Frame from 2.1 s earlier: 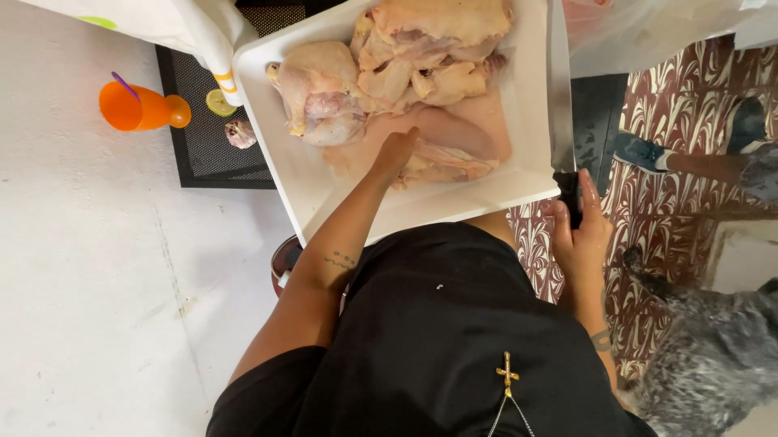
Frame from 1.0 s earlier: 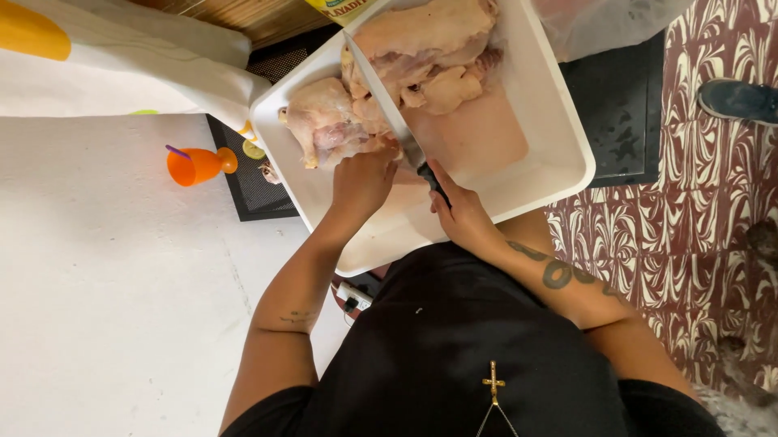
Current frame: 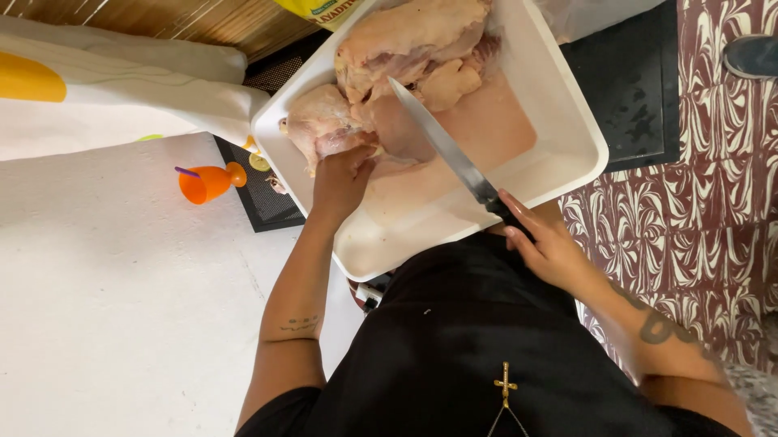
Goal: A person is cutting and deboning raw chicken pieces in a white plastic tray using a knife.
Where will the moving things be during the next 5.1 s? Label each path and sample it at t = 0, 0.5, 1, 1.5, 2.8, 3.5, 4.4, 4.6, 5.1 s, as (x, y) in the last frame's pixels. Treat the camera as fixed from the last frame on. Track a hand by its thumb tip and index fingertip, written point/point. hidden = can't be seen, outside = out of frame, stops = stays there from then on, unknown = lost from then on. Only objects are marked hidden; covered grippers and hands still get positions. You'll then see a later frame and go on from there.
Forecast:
large black-handled knife: (459, 161) (400, 119) (471, 91) (460, 106) (405, 118) (417, 115) (631, 86) (615, 82) (614, 74)
skinless raw chicken breast piece: (399, 134) (390, 153) (401, 193) (395, 196) (400, 127) (407, 141) (431, 158) (433, 159) (426, 155)
left hand: (371, 159)/(374, 152) (373, 176)/(377, 172) (389, 186)/(387, 177) (384, 170)/(385, 168) (383, 129)/(384, 131) (372, 148)/(377, 147) (407, 152)/(405, 141) (412, 142)/(412, 129) (433, 190)/(433, 188)
right hand: (512, 232)/(501, 192) (444, 197)/(444, 155) (493, 178)/(508, 132) (490, 189)/(501, 144) (446, 192)/(444, 154) (456, 188)/(455, 148) (612, 164)/(639, 139) (597, 156)/(622, 130) (594, 157)/(617, 134)

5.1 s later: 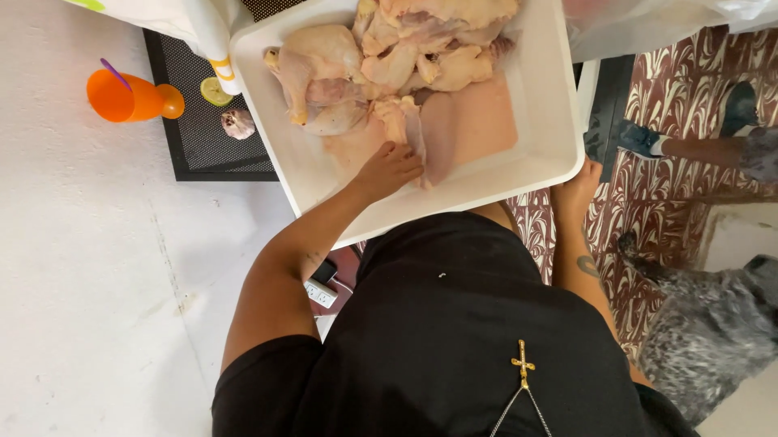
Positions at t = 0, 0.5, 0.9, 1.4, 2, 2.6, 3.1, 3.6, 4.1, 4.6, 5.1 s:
large black-handled knife: (586, 103) (589, 99) (587, 101) (590, 95) (590, 95) (590, 95) (590, 95) (590, 95) (596, 103) (615, 251) (515, 158)
skinless raw chicken breast piece: (419, 134) (422, 127) (423, 118) (436, 110) (408, 114) (408, 113) (411, 115) (415, 115) (416, 115) (420, 122) (413, 126)
left hand: (419, 170)/(418, 168) (432, 173)/(437, 176) (471, 155)/(460, 155) (465, 138)/(448, 142) (375, 67)/(380, 73) (391, 91)/(391, 75) (412, 100)/(413, 72) (413, 84)/(411, 82) (402, 84)/(400, 84) (366, 97)/(388, 103) (403, 93)/(400, 99)
right hand: (555, 168)/(575, 152) (559, 163)/(578, 150) (563, 163)/(575, 154) (573, 166)/(590, 163) (414, 89)/(415, 78) (413, 71)/(416, 76) (410, 79)/(422, 82) (610, 148)/(614, 150) (556, 161)/(576, 162) (584, 284)/(589, 283) (521, 214)/(526, 200)

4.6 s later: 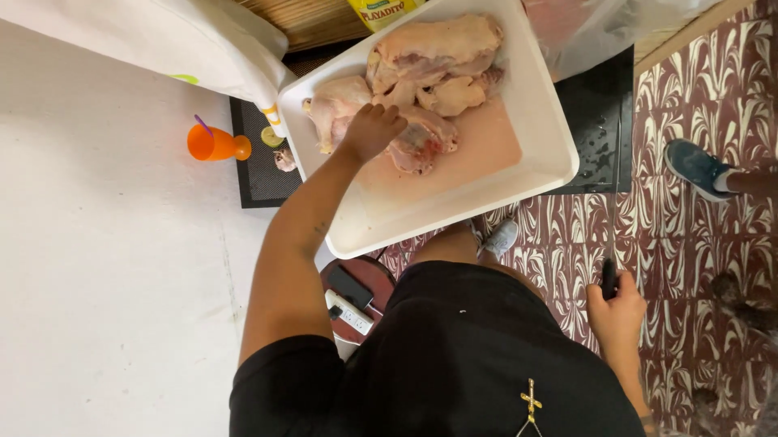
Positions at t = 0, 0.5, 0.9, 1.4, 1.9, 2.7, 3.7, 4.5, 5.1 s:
large black-handled knife: (609, 243) (476, 149) (456, 137) (458, 126) (412, 140) (399, 133) (393, 136) (391, 140) (380, 134)
skinless raw chicken breast piece: (421, 141) (410, 142) (413, 144) (413, 144) (403, 149) (395, 146) (391, 137) (395, 143) (397, 143)
left hand: (374, 124)/(390, 126) (399, 116)/(397, 121) (408, 114)/(411, 113) (401, 134)/(404, 104) (382, 127)/(383, 125) (383, 151)/(376, 145) (380, 141)/(369, 134) (376, 148)/(366, 144) (373, 142)/(361, 142)
right hand: (597, 289)/(605, 291) (503, 208)/(510, 197) (485, 194)/(486, 185) (472, 189)/(471, 183) (438, 192)/(439, 182) (409, 176)/(414, 147) (407, 184)/(411, 155) (406, 184)/(407, 156) (393, 172)/(394, 146)

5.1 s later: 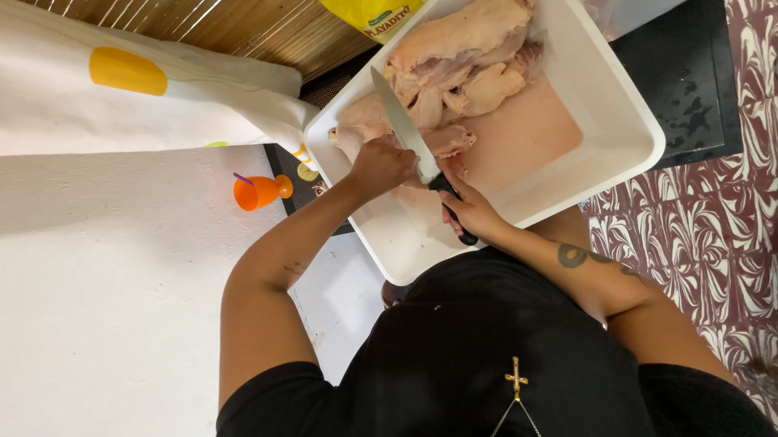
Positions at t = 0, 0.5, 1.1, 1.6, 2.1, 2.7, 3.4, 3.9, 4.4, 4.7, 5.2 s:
large black-handled knife: (421, 155) (432, 156) (420, 160) (422, 166) (451, 152) (454, 153) (407, 161) (410, 166) (406, 172) (423, 182) (429, 185)
skinless raw chicken breast piece: (440, 155) (431, 154) (440, 152) (435, 150) (418, 158) (426, 158) stops
left hand: (415, 160)/(402, 163) (402, 156)/(391, 167) (405, 152)/(392, 163) (388, 150)/(383, 160) (381, 156)/(367, 136) (387, 160)/(386, 149) (397, 176)/(392, 176) (399, 177)/(392, 176) (395, 174)/(388, 176) (390, 167)/(383, 171) (390, 168)/(383, 172)
right hand: (443, 193)/(438, 162) (456, 194)/(449, 164) (444, 194)/(435, 166) (455, 200)/(445, 174) (487, 198)/(478, 165) (488, 202)/(480, 167) (436, 195)/(426, 168) (439, 198)/(427, 171) (434, 203)/(421, 174) (467, 213)/(447, 185) (470, 212)/(449, 184)

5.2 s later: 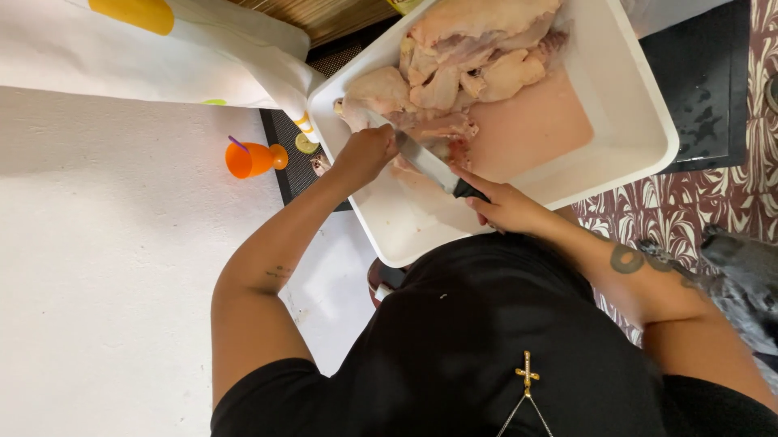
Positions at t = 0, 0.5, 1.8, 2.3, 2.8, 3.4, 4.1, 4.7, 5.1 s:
large black-handled knife: (433, 169) (434, 166) (536, 157) (444, 152) (404, 168) (394, 166) (511, 156) (672, 103) (552, 68)
skinless raw chicken breast piece: (436, 143) (433, 143) (426, 172) (427, 159) (423, 152) (428, 151) (417, 154) (461, 144) (457, 139)
left hand: (394, 148)/(386, 151) (396, 145)/(389, 154) (391, 204)/(382, 201) (409, 171)/(409, 167) (402, 180)/(401, 178) (403, 175)/(402, 180) (403, 160)/(399, 165) (497, 128)/(501, 115) (500, 143)/(507, 134)
right hand: (473, 200)/(453, 170) (467, 190)/(449, 164) (572, 207)/(564, 161) (480, 196)/(470, 160) (438, 193)/(421, 167) (433, 190)/(414, 164) (568, 186)/(538, 152) (641, 180)/(679, 125) (513, 141)/(519, 114)

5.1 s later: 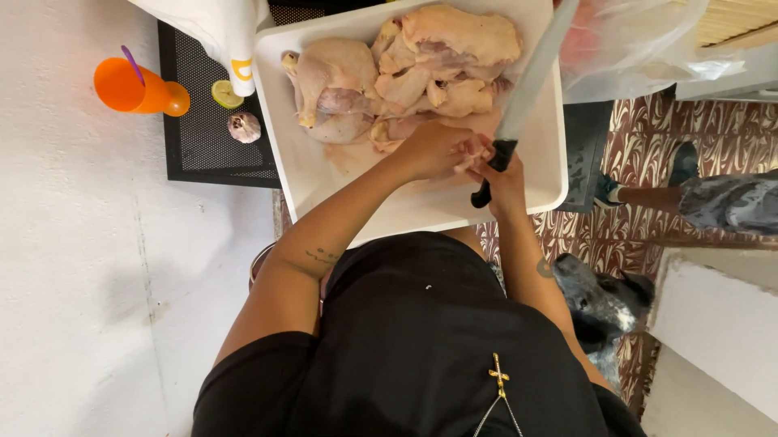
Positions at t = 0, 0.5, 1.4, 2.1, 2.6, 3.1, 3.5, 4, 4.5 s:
large black-handled knife: (520, 107) (494, 120) (516, 125) (533, 141) (520, 139) (482, 155) (490, 155) (506, 99) (533, 104)
skinless raw chicken breast piece: (425, 143) (429, 150) (433, 149) (422, 133) (424, 140) (438, 144) (449, 152) (462, 142) (464, 149)
left hand: (464, 157)/(471, 151) (408, 197)/(418, 147) (425, 154)/(424, 136) (396, 159)/(407, 121) (399, 152)/(404, 142) (419, 138)/(418, 133) (428, 145)/(435, 135) (472, 157)/(455, 162) (454, 149)/(449, 163)
right hand: (473, 159)/(482, 136) (462, 167)/(473, 163) (482, 190)/(494, 186) (501, 205)/(506, 197) (496, 207)/(499, 199) (483, 218)/(480, 206) (481, 220)/(481, 211) (471, 147)/(487, 149) (502, 143)/(508, 147)

